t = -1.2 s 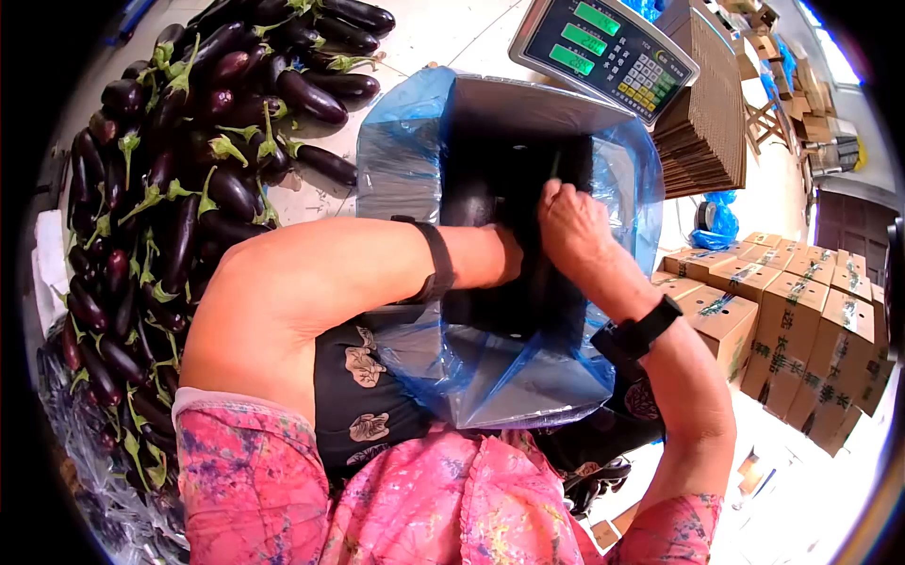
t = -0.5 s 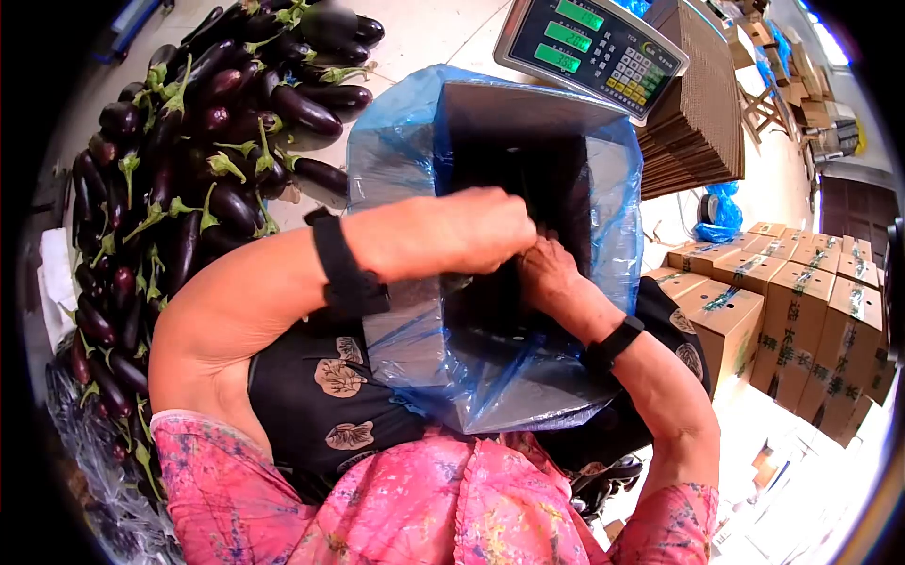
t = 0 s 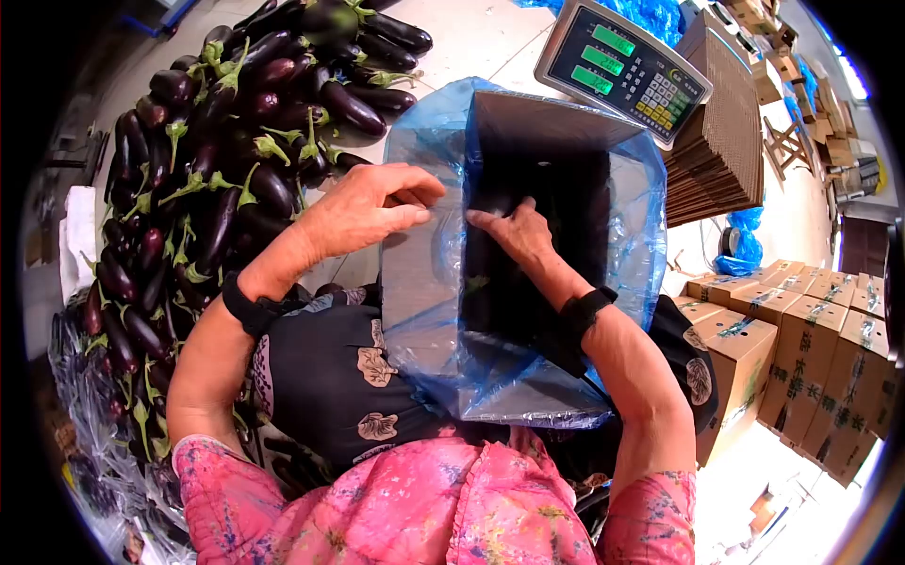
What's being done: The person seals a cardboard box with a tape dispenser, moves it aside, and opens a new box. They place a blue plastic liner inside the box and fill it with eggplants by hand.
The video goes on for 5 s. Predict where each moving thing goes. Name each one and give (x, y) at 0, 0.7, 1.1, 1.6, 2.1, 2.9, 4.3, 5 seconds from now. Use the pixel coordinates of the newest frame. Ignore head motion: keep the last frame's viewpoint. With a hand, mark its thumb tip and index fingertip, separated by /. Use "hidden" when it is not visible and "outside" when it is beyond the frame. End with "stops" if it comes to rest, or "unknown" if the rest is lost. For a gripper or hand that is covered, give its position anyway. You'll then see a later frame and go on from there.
plump dark eggplant: hidden hidden hidden (129, 344) (144, 326) (518, 216) (520, 211) (491, 221)
long-stemmed dark eggplant: (120, 339) (120, 339) (120, 339) (120, 339) (120, 339) (120, 339) (173, 301) (538, 289)
left hand: (424, 213)/(438, 193) (429, 207)/(425, 196) (414, 207)/(417, 196) (219, 324)/(204, 313) (161, 319)/(154, 326) (256, 184)/(264, 150) (163, 319)/(172, 296) (459, 281)/(474, 234)
right hand: (471, 217)/(521, 211) (488, 209)/(518, 195) (545, 208)/(555, 173) (551, 214)/(556, 173) (539, 235)/(541, 211) (506, 245)/(554, 181) (501, 229)/(508, 174) (528, 253)/(559, 217)

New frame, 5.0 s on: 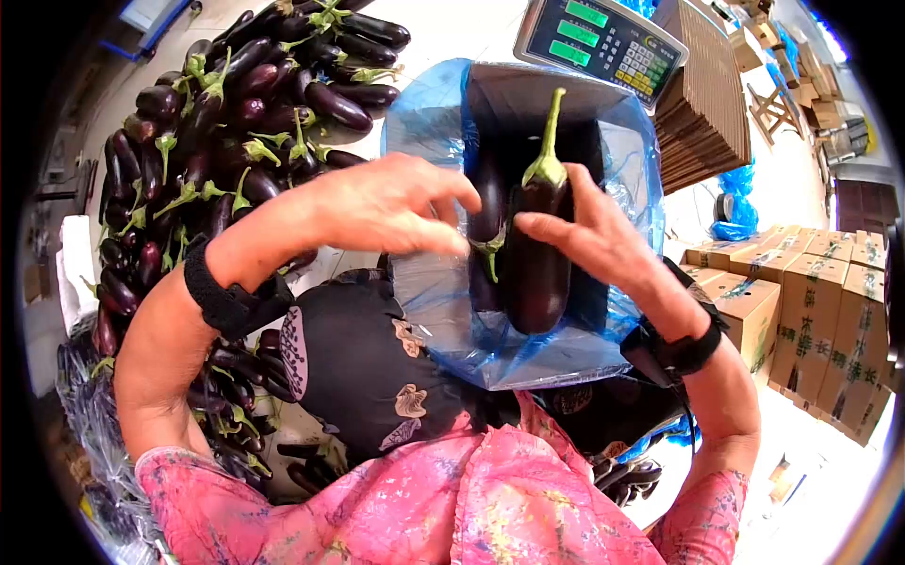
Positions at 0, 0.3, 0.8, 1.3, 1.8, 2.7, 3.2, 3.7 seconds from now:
long-stemmed dark eggplant: (537, 254) (521, 266) (523, 254) (530, 251) (532, 249) (521, 265) stops
curved reddish-purple eggplant: (119, 292) (119, 292) (119, 292) (119, 292) (115, 287) (190, 244) (515, 218) (500, 264)
left hand: (458, 246)/(468, 203) (368, 222)/(375, 195) (327, 329)/(329, 318) (177, 322)/(165, 321) (135, 288)/(126, 307) (138, 264)/(175, 212) (526, 176)/(505, 103) (524, 235)/(479, 172)
right hand: (524, 217)/(550, 183) (509, 247)/(541, 199) (519, 263)/(528, 188) (525, 269)/(532, 190) (525, 270)/(524, 189) (514, 265)/(534, 187) (517, 263)/(538, 193) (520, 264)/(542, 203)

